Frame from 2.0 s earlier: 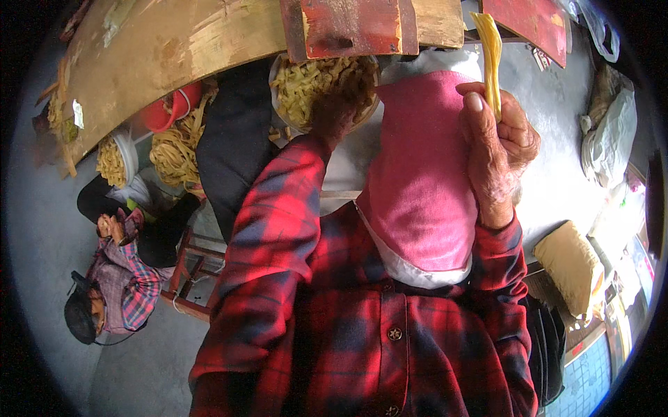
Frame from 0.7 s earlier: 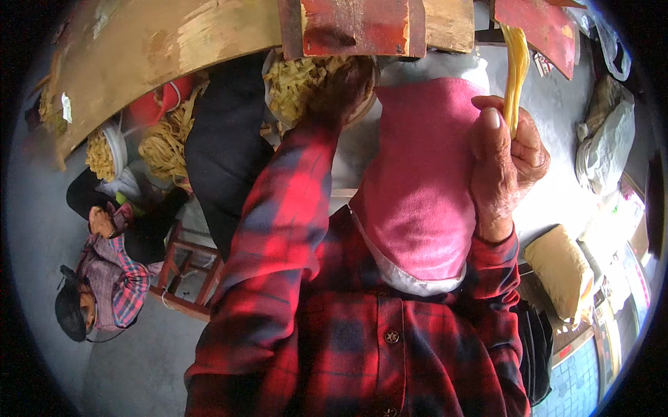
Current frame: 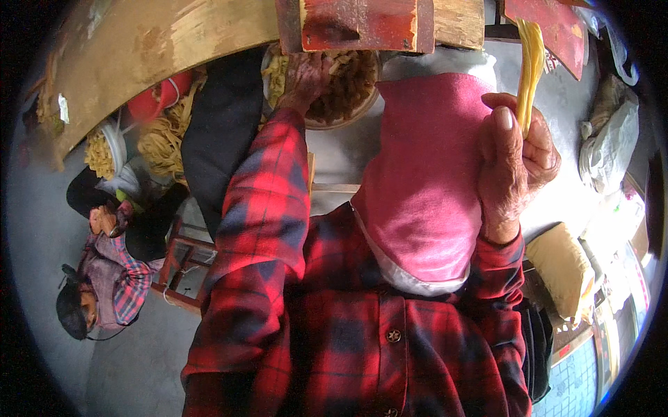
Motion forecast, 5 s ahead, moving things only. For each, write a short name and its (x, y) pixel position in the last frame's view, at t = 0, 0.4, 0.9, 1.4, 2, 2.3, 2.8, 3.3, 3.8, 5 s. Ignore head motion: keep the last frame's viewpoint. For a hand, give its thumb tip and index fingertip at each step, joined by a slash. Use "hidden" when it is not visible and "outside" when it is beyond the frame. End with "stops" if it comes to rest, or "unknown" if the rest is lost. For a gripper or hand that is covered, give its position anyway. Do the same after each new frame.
long yellow tofu skin strip: (530, 73) (521, 69) (515, 69) (409, 209) (323, 316) (218, 326) (337, 288) (338, 291) (340, 291) (354, 323)
left hand: (329, 61)/(323, 42) (311, 77)/(311, 63) (295, 86)/(299, 75) (381, 277)/(403, 253) (291, 327)/(268, 321) (180, 350)/(206, 346) (324, 310)/(329, 317) (307, 299)/(296, 261) (322, 312)/(331, 280) (348, 335)/(359, 326)
right hand: (494, 109)/(486, 98) (492, 100)/(484, 88) (488, 104)/(478, 93) (424, 249)/(420, 245) (375, 326)/(385, 311) (292, 338)/(307, 319) (339, 314)/(338, 297) (344, 313)/(336, 298) (340, 308)/(337, 294) (379, 326)/(386, 319)

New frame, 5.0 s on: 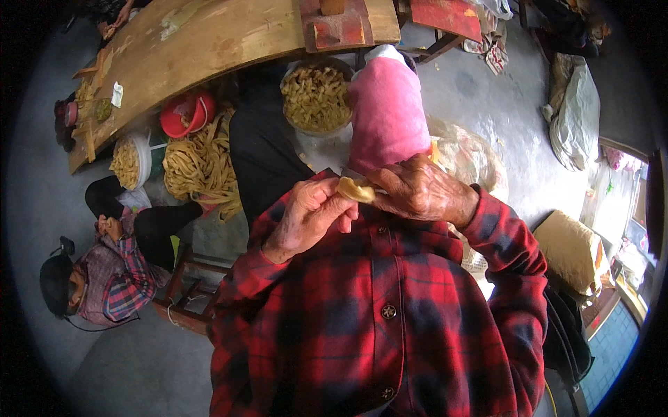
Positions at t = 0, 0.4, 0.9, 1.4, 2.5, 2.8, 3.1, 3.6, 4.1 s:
long yellow tofu skin strip: (356, 191) (361, 197) (381, 181) (327, 140) (366, 38) (384, 87) (366, 173) (321, 189) (349, 208)
yellow tofu skin knot: hidden hidden hidden hidden (312, 37) (298, 84) hidden hidden hidden
left hand: (352, 194)/(362, 200) (341, 209)/(330, 221) (363, 199)/(370, 183) (293, 144)/(291, 149) (308, 40)/(306, 51) (298, 89)/(294, 73) (349, 179)/(351, 152) (295, 192)/(302, 185) (334, 218)/(334, 209)
right hand: (378, 200)/(380, 181) (398, 202)/(392, 190) (394, 191)/(395, 188) (373, 153)/(370, 140) (380, 44)/(380, 47) (400, 102)/(396, 95) (392, 184)/(389, 180) (354, 202)/(362, 194) (365, 218)/(377, 210)

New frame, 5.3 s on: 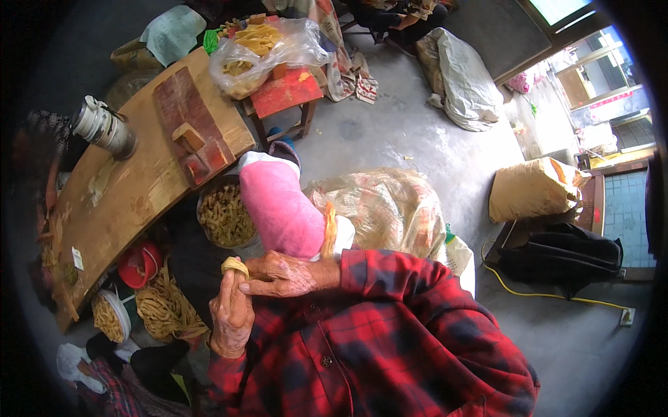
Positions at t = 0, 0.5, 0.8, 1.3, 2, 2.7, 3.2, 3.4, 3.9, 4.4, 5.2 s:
long yellow tofu skin strip: (235, 267) (238, 257) (236, 272) (240, 274) (247, 310) (254, 278) (269, 290) (267, 286) (259, 270) (275, 288) (203, 160)
left hand: (239, 284)/(239, 270) (226, 280)/(221, 270) (227, 273)/(221, 262) (239, 283)/(238, 266) (242, 323)/(247, 314) (252, 279)/(264, 279) (257, 300)/(261, 302) (246, 302)/(251, 303) (262, 287)/(251, 260) (261, 305)/(255, 305) (190, 170)/(192, 176)
right hand: (247, 284)/(245, 278) (254, 278)/(248, 266) (257, 288)/(261, 280) (256, 289)/(263, 282) (265, 311)/(261, 298) (282, 278)/(279, 266) (297, 293)/(287, 282) (309, 279)/(292, 277) (282, 268)/(284, 262) (297, 282)/(298, 278) (215, 156)/(223, 159)

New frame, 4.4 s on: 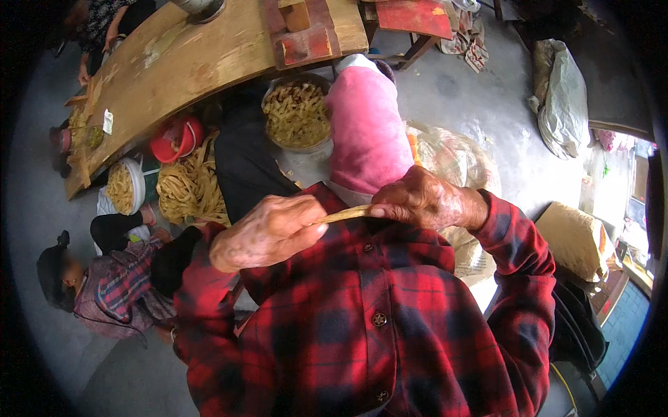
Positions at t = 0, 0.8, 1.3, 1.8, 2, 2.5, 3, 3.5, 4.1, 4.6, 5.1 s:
long yellow tofu skin strip: (347, 214) (305, 41) (329, 47) (332, 136) (343, 179) (300, 188) (278, 212) (305, 168) (326, 166) (312, 171) (320, 174)
left hand: (321, 227)/(314, 225) (285, 46)/(283, 54) (287, 50)/(285, 61) (321, 144)/(322, 119) (329, 182)/(332, 172) (290, 204)/(297, 170) (233, 222)/(239, 224) (309, 193)/(320, 163) (309, 195)/(302, 184) (299, 174)/(294, 151) (312, 189)/(319, 168)
right hand: (376, 217)/(375, 211) (322, 41)/(326, 49) (344, 55)/(342, 54) (360, 152)/(358, 148) (352, 186)/(361, 180) (329, 208)/(338, 195) (336, 230)/(338, 212) (317, 201)/(317, 190) (331, 185)/(331, 179) (326, 197)/(332, 188) (326, 203)/(334, 194)

